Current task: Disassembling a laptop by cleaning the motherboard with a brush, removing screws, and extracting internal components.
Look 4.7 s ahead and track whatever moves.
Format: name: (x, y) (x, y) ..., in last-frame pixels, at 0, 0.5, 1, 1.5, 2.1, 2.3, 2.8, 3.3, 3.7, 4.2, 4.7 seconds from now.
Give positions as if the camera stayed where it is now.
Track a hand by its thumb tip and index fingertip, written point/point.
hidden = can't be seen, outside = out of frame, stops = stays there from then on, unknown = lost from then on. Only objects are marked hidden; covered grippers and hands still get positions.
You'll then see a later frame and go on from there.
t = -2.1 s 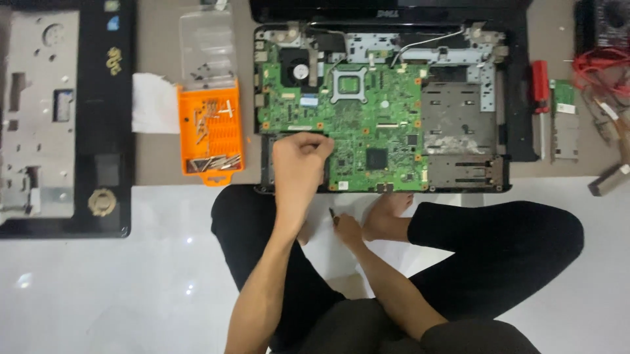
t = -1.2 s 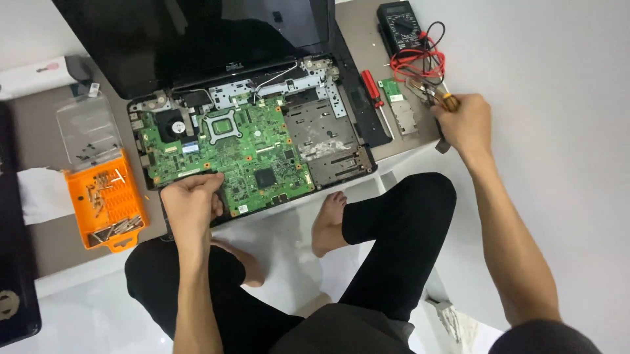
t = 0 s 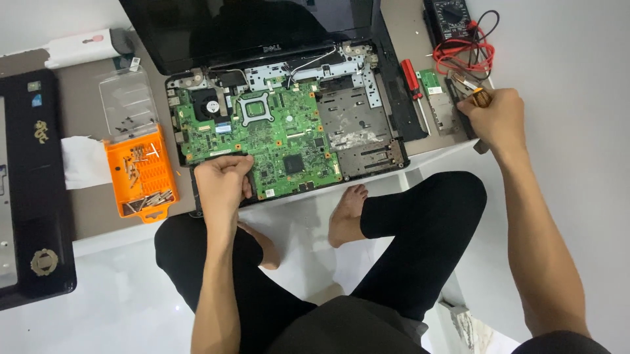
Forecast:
orange and black screwdriver: (481, 98) (479, 99) (457, 107) (460, 106) (417, 155) (407, 148) (409, 146) (411, 147) (410, 146) (444, 142) (425, 150)
small green circuit board with metal card cage: (437, 100) (437, 100) (432, 93) (435, 93) (376, 164) (368, 160) (369, 160) (370, 162) stops
right hand: (464, 105)/(469, 112) (461, 105)/(466, 109) (434, 114)/(456, 119) (440, 112)/(463, 119) (397, 174)/(399, 147) (390, 168)/(391, 143) (391, 166)/(388, 142) (394, 168)/(389, 144) (393, 172)/(391, 141) (417, 165)/(416, 137) (406, 172)/(397, 143)

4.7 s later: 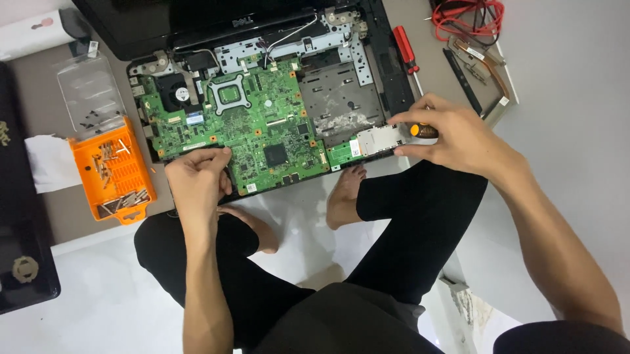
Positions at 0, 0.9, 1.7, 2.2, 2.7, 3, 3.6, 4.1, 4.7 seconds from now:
orange and black screwdriver: (423, 131) (456, 129) (437, 132) (437, 132) (465, 112) (480, 117) (477, 141) (461, 148) (472, 139)
small green circuit board with metal card cage: (365, 146) (397, 109) (371, 129) (370, 128) (404, 85) (428, 87) (433, 111) (420, 104) (439, 88)
right hand: (401, 157)/(392, 123) (432, 111)/(424, 129) (406, 136)/(391, 137) (407, 136)/(390, 135) (434, 113)/(425, 115) (449, 110)/(441, 120) (452, 128)/(446, 140) (434, 132)/(430, 141) (443, 124)/(440, 131)

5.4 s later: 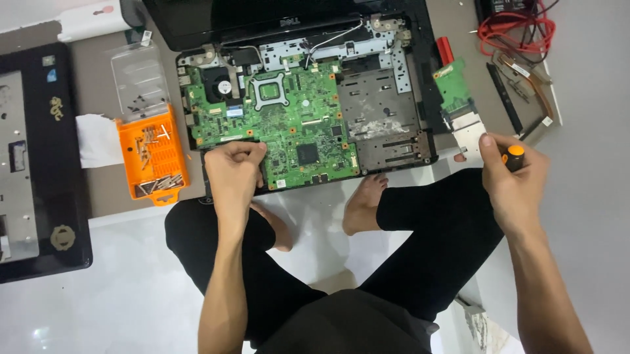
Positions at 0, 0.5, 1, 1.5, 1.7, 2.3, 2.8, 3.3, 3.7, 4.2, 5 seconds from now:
orange and black screwdriver: (514, 158) (508, 156) (490, 156) (450, 134) (451, 129) (460, 136) (471, 136) (478, 136) (468, 132) (461, 132) (458, 136)
small green circuit board with metal card cage: (461, 111) (438, 130) (419, 156) (398, 149) (400, 148) (394, 145) (399, 139) (401, 141) (396, 147) (390, 148) (386, 148)
left hand: (261, 148)/(262, 154) (263, 148)/(264, 153) (274, 144)/(270, 142) (368, 161)/(371, 139) (368, 161)/(371, 139) (365, 158)/(367, 140) (366, 148)/(373, 130) (370, 154)/(377, 148) (370, 160)/(379, 146) (371, 163)/(379, 147) (368, 160)/(373, 145)
right hand: (486, 139)/(478, 142) (480, 141)/(469, 148) (459, 150)/(450, 157) (425, 136)/(422, 148) (425, 134)/(423, 146) (433, 142)/(429, 126) (446, 135)/(437, 127) (439, 142)/(441, 126) (432, 136)/(436, 137) (429, 137)/(432, 136) (422, 142)/(430, 135)

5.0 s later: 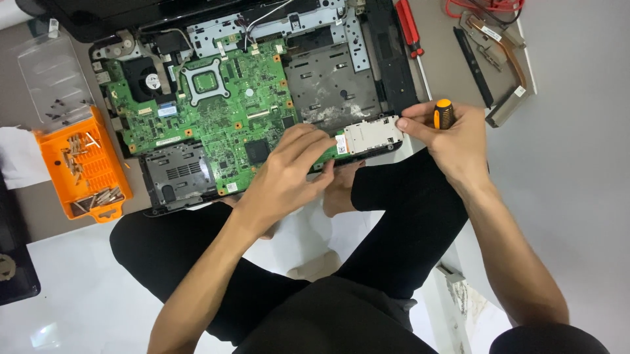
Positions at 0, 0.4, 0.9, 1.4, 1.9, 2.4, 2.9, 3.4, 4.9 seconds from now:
orange and black screwdriver: (443, 115) (442, 115) (441, 116) (433, 119) (431, 118) (433, 115) (428, 117) (428, 122) (426, 124)
left hand: (333, 159)/(337, 141) (334, 158)/(337, 140) (328, 165)/(334, 136) (294, 155)/(303, 138) (304, 173)/(309, 151) (314, 174)/(310, 144) (314, 175)/(307, 147) (313, 177)/(306, 151) (305, 180)/(306, 150)
right hand: (401, 125)/(410, 115) (399, 123)/(410, 112) (399, 126)/(410, 114) (401, 126)/(404, 123) (403, 123)/(406, 126) (404, 123)/(409, 125) (401, 126)/(404, 128) stops

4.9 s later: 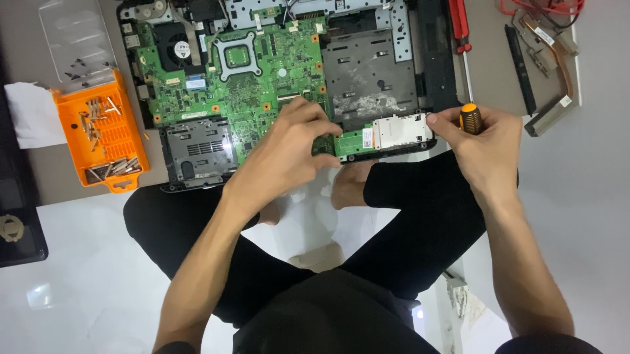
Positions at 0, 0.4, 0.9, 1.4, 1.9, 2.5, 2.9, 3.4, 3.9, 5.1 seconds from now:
orange and black screwdriver: (470, 119) (470, 118) (468, 119) (465, 119) (467, 120) (473, 127) (469, 128) (470, 129) (468, 130) (410, 143)
small green circuit board with metal card cage: (382, 135) (381, 134) (381, 135) (382, 136) (382, 135) (382, 135) (381, 134) (382, 135) (380, 136) (373, 144)
left hand: (334, 166)/(338, 135) (329, 160)/(338, 136) (330, 159)/(338, 136) (338, 168)/(338, 136) (342, 162)/(340, 134) (340, 161)/(340, 134) (342, 161)/(340, 134) (329, 147)/(332, 132) (326, 144)/(329, 142) (298, 123)/(306, 113)
right hand: (433, 118)/(439, 121) (432, 116)/(439, 120) (432, 117)/(441, 125) (434, 116)/(438, 127) (433, 117)/(437, 127) (437, 117)/(437, 127) (430, 120)/(433, 126) (424, 122)/(435, 131) (422, 124)/(434, 130) (397, 156)/(387, 118)

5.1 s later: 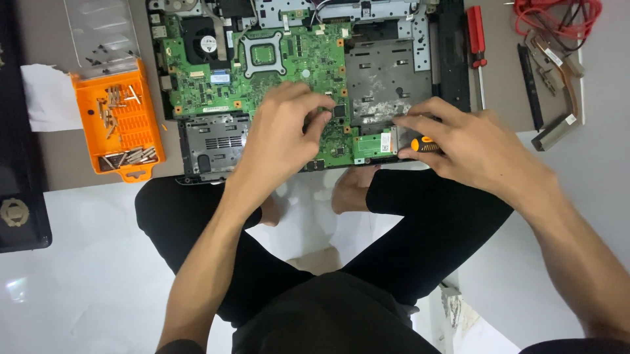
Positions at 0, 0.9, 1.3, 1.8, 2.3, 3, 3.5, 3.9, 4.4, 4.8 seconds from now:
orange and black screwdriver: (424, 145) (485, 139) (479, 137) (478, 139) (460, 143) (461, 141) (503, 137) (529, 134) (552, 149) (539, 150)
small green circuit board with metal card cage: (388, 144) (408, 133) (414, 134) (412, 134) (408, 135) (407, 138) (437, 129) (460, 119) (513, 94) (514, 94)
left hand: (323, 119)/(331, 110) (398, 154)/(407, 128) (401, 147)/(407, 126) (400, 148)/(405, 125) (400, 147)/(412, 121) (401, 153)/(413, 125) (380, 121)/(381, 93) (372, 120)/(378, 101) (374, 124)/(380, 106) (375, 126)/(380, 109)
right hand: (412, 156)/(403, 119) (444, 161)/(448, 118) (441, 154)/(447, 119) (439, 154)/(445, 116) (443, 150)/(437, 116) (436, 155)/(439, 120) (472, 147)/(480, 113) (492, 145)/(510, 111) (509, 132)/(540, 124) (503, 128)/(531, 128)

